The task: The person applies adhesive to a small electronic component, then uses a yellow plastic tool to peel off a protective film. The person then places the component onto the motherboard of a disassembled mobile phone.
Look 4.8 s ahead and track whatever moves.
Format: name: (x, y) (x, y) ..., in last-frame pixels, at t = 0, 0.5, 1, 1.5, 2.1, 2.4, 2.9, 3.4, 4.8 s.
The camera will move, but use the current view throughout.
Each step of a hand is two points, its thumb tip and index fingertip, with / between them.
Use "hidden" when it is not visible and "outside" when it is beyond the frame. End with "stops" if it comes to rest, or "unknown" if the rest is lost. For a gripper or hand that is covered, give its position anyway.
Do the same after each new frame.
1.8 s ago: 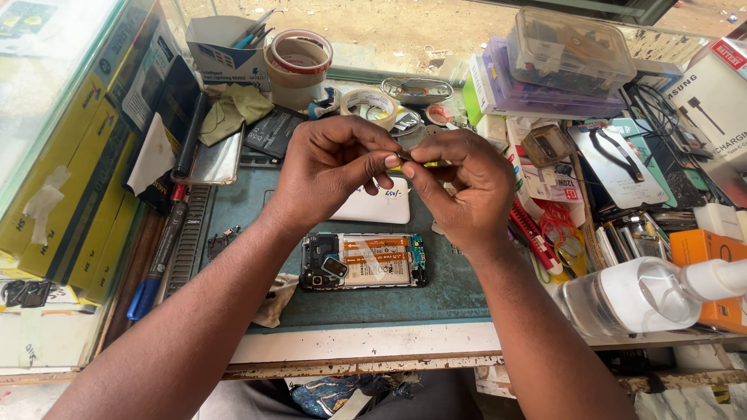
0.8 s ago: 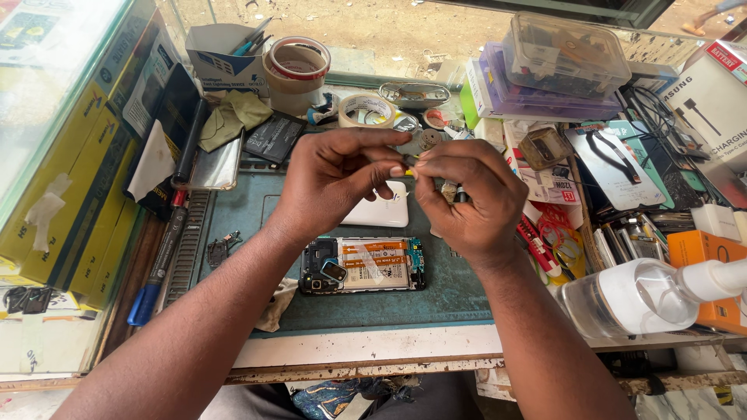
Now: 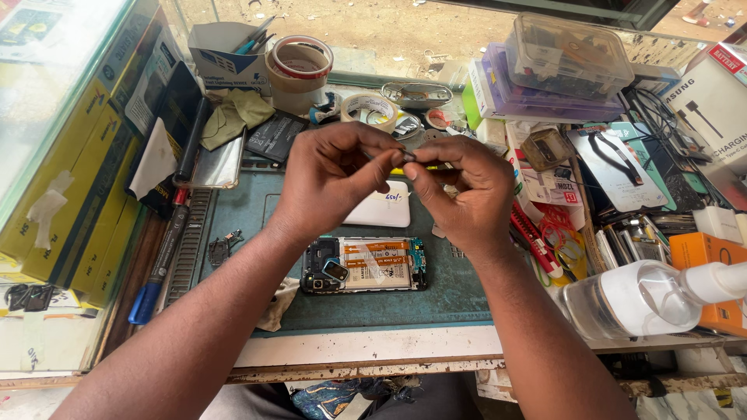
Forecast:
left hand: (394, 160)/(395, 152) (399, 167)/(400, 161) (396, 166)/(397, 162) (383, 147)/(397, 147) (389, 153)/(396, 153) (397, 163)/(400, 147) (397, 163)/(403, 144) (394, 162)/(398, 149) (392, 172)/(391, 169)

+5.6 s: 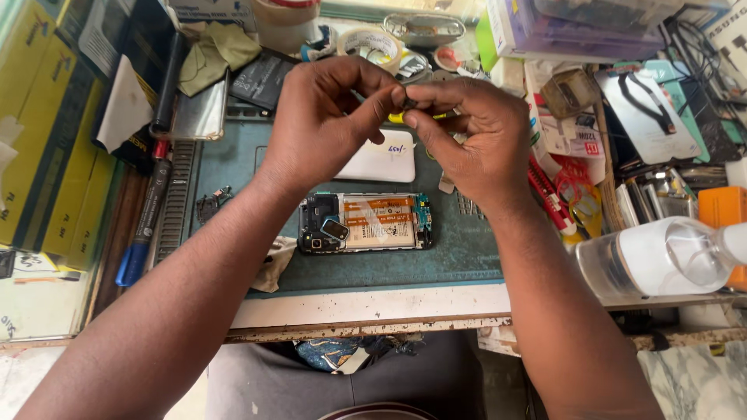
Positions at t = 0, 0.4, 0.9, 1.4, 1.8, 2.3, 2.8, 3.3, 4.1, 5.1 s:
small black electronic component: (407, 102) (457, 72) (451, 167) (446, 232) (444, 229) (443, 229) (433, 230) stops
left hand: (399, 94)/(397, 96) (420, 167)/(426, 144) (416, 210)/(453, 179) (406, 241)/(442, 181) (423, 205)/(442, 188) (410, 202)/(445, 197) (406, 194)/(432, 193) (404, 197)/(430, 191) stops
right hand: (413, 114)/(416, 91) (459, 85)/(466, 71) (503, 148)/(510, 132) (449, 242)/(456, 226) (446, 242)/(452, 226) (446, 241)/(452, 225) (436, 243)/(442, 226) (429, 242)/(436, 227) (432, 235)/(437, 227) (436, 235)/(437, 226)

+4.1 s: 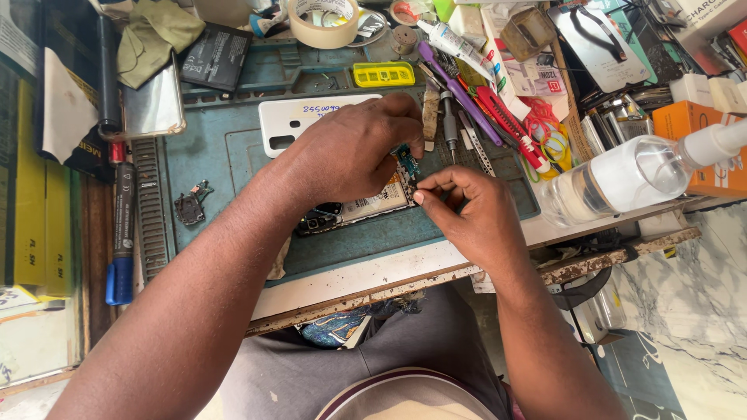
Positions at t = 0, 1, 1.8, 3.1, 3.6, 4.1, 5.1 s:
left hand: (383, 163)/(410, 154) (383, 166)/(410, 154) (381, 166)/(409, 156) (386, 216)/(413, 153) stops

